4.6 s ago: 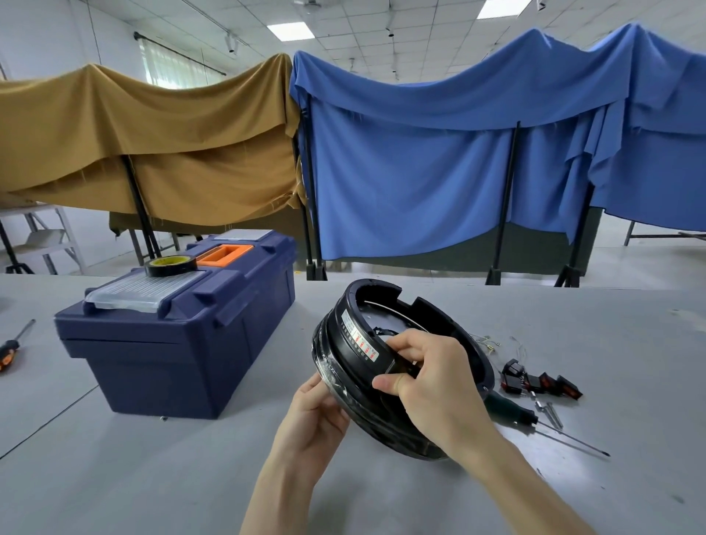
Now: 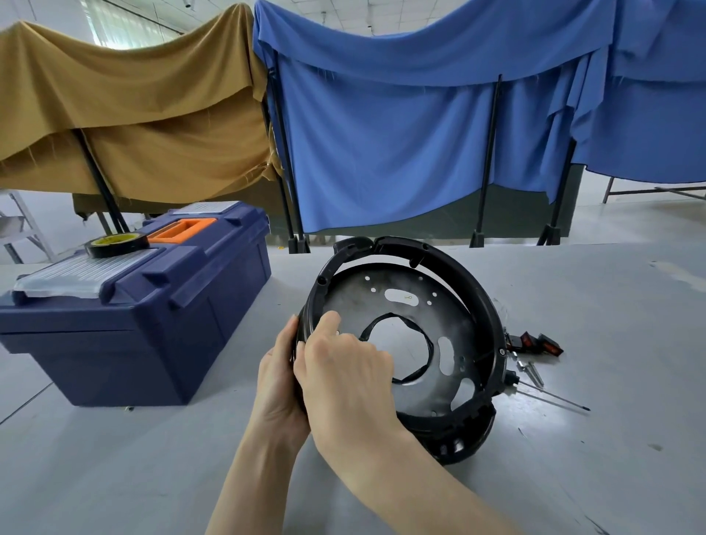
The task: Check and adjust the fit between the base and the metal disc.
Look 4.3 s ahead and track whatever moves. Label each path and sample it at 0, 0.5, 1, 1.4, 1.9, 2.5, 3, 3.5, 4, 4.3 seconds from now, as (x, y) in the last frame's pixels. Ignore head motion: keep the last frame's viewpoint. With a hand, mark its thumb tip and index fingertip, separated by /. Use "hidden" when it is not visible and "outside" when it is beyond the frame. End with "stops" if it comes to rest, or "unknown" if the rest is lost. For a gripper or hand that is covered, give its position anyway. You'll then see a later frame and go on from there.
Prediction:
black round base with metal disc: (399, 349) (395, 349) (379, 344) (393, 331) (395, 325) (402, 336) (406, 334) (406, 337) stops
right hand: (305, 406)/(320, 365) (298, 412)/(317, 369) (345, 305)/(381, 297) (460, 304)/(453, 308) (465, 302)/(456, 295) (477, 313)/(463, 304) (488, 306)/(459, 262) (482, 306)/(457, 255) (477, 252)/(446, 263) (482, 257)/(451, 262)

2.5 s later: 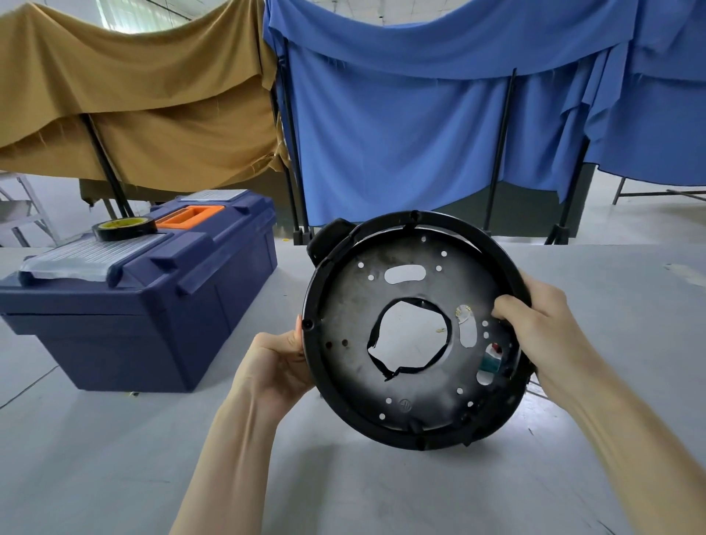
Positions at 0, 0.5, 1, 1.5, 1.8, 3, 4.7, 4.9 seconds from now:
black round base with metal disc: (415, 331) (418, 329) (419, 333) (417, 332) (419, 336) (418, 340) (429, 262) (424, 260)
left hand: (316, 350)/(319, 347) (320, 333)/(324, 327) (323, 348)/(320, 341) (322, 346)/(314, 347) (324, 368)/(341, 332) (327, 359)/(337, 327) (322, 294)/(375, 306) (414, 355)/(417, 330)
right hand: (492, 310)/(481, 300) (503, 304)/(475, 258) (496, 304)/(473, 250) (496, 248)/(462, 258) (500, 253)/(467, 258) (477, 241)/(478, 263) (506, 240)/(538, 210) (502, 245)/(548, 209)

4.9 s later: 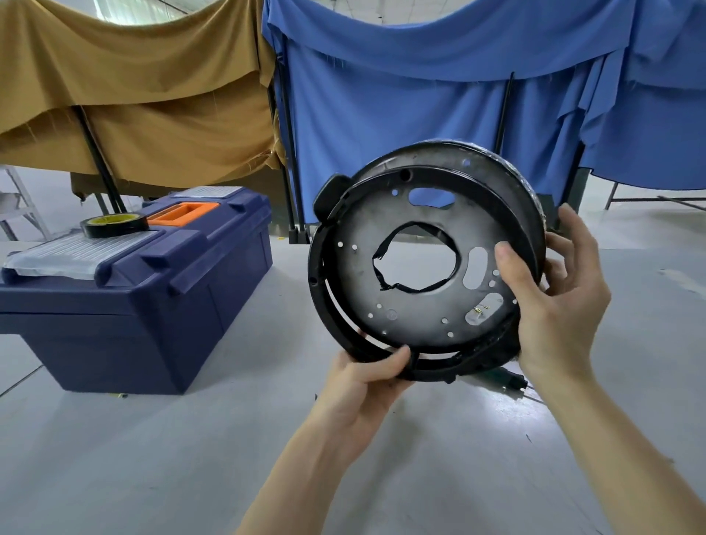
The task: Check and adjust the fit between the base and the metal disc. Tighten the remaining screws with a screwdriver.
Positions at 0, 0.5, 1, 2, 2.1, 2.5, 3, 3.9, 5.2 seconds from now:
black round base with metal disc: (425, 261) (422, 271) (421, 274) (423, 272) (421, 272) (411, 270) (411, 288) (437, 274) (437, 240)
left hand: (413, 358)/(415, 332) (397, 382)/(397, 346) (393, 375)/(382, 343) (403, 367)/(376, 329) (397, 367)/(373, 328) (392, 359)/(380, 331) (372, 364)/(362, 347) (379, 283)/(382, 263) (445, 347)/(451, 343)
right hand: (505, 248)/(551, 212) (567, 226)/(542, 279) (561, 238)/(547, 315) (556, 225)/(549, 308) (554, 224)/(546, 310) (545, 214)/(538, 305) (541, 200)/(563, 281) (574, 237)/(540, 263) (531, 282)/(559, 307)

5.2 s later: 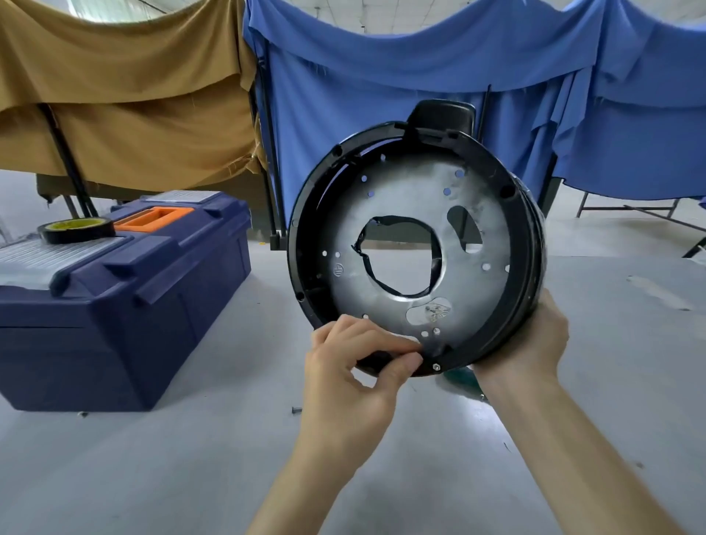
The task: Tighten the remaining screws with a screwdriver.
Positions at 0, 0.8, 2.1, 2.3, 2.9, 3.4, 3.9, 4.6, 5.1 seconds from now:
black round base with metal disc: (415, 249) (414, 247) (340, 464) (349, 450) (359, 426) (360, 425) (358, 433) (360, 438) (355, 440)
green-handled screwdriver: (474, 385) (474, 385) (474, 385) (493, 390) (513, 334) (551, 299) (523, 324) (517, 324) (588, 309)
left hand: (422, 359)/(428, 355) (455, 372)/(420, 366) (448, 422)/(436, 439) (468, 426)/(446, 439) (462, 429)/(464, 419) (454, 423)/(470, 416) (456, 420)/(460, 410) (459, 422)/(461, 413) (453, 413)/(450, 418)
right hand: (507, 292)/(533, 316) (505, 279)/(505, 287) (496, 352)/(499, 372) (460, 368)/(473, 355) (478, 311)/(475, 307) (531, 256)/(559, 289) (504, 273)/(539, 304) (479, 277)/(521, 315) (527, 255)/(558, 288)

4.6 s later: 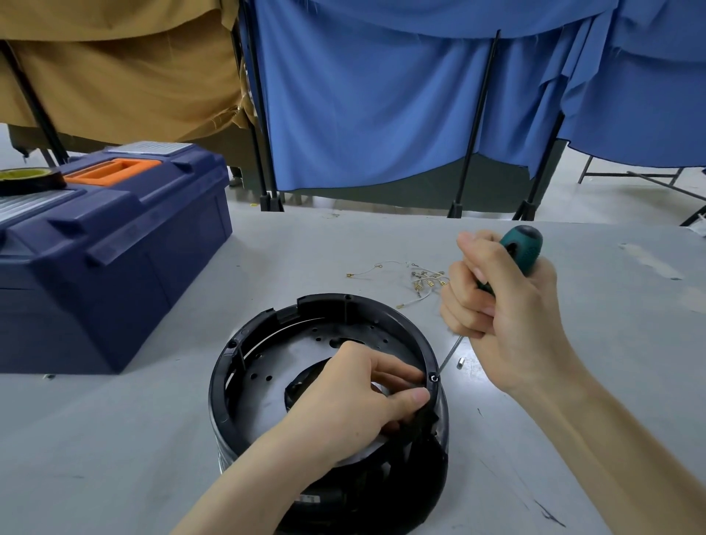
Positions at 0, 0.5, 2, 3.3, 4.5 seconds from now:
black round base with metal disc: (328, 406) (323, 410) (333, 211) (321, 331) (362, 402)
green-handled screwdriver: (489, 296) (558, 278) (499, 257) (499, 366) (476, 319)
left hand: (430, 392)/(433, 383) (426, 383)/(420, 389) (352, 195)/(348, 190) (298, 400)/(310, 364) (312, 335)/(280, 280)
right hand: (459, 241)/(502, 284) (516, 218)/(546, 255) (394, 224)/(373, 221) (423, 312)/(462, 342) (419, 307)/(430, 318)

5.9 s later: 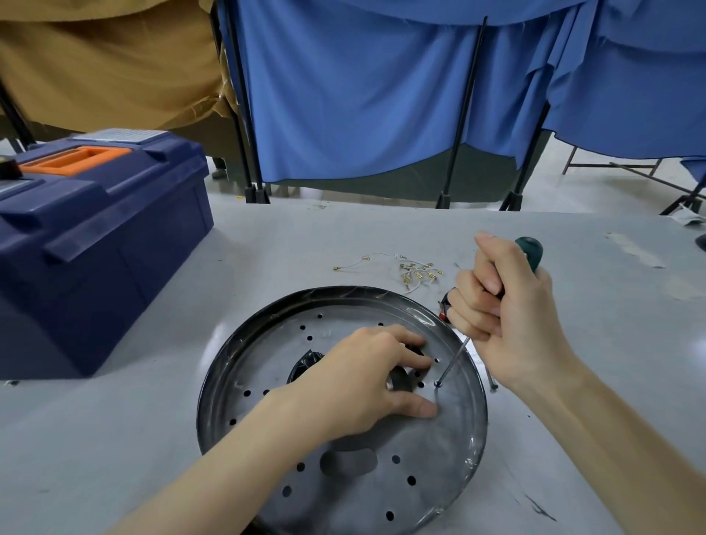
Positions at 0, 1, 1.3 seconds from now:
green-handled screwdriver: (491, 303) (451, 300) (445, 301)
left hand: (439, 406)/(440, 352) (457, 318)/(463, 310) (462, 312)/(452, 316)
right hand: (474, 238)/(508, 287) (429, 249)/(411, 234) (423, 253)/(441, 231)

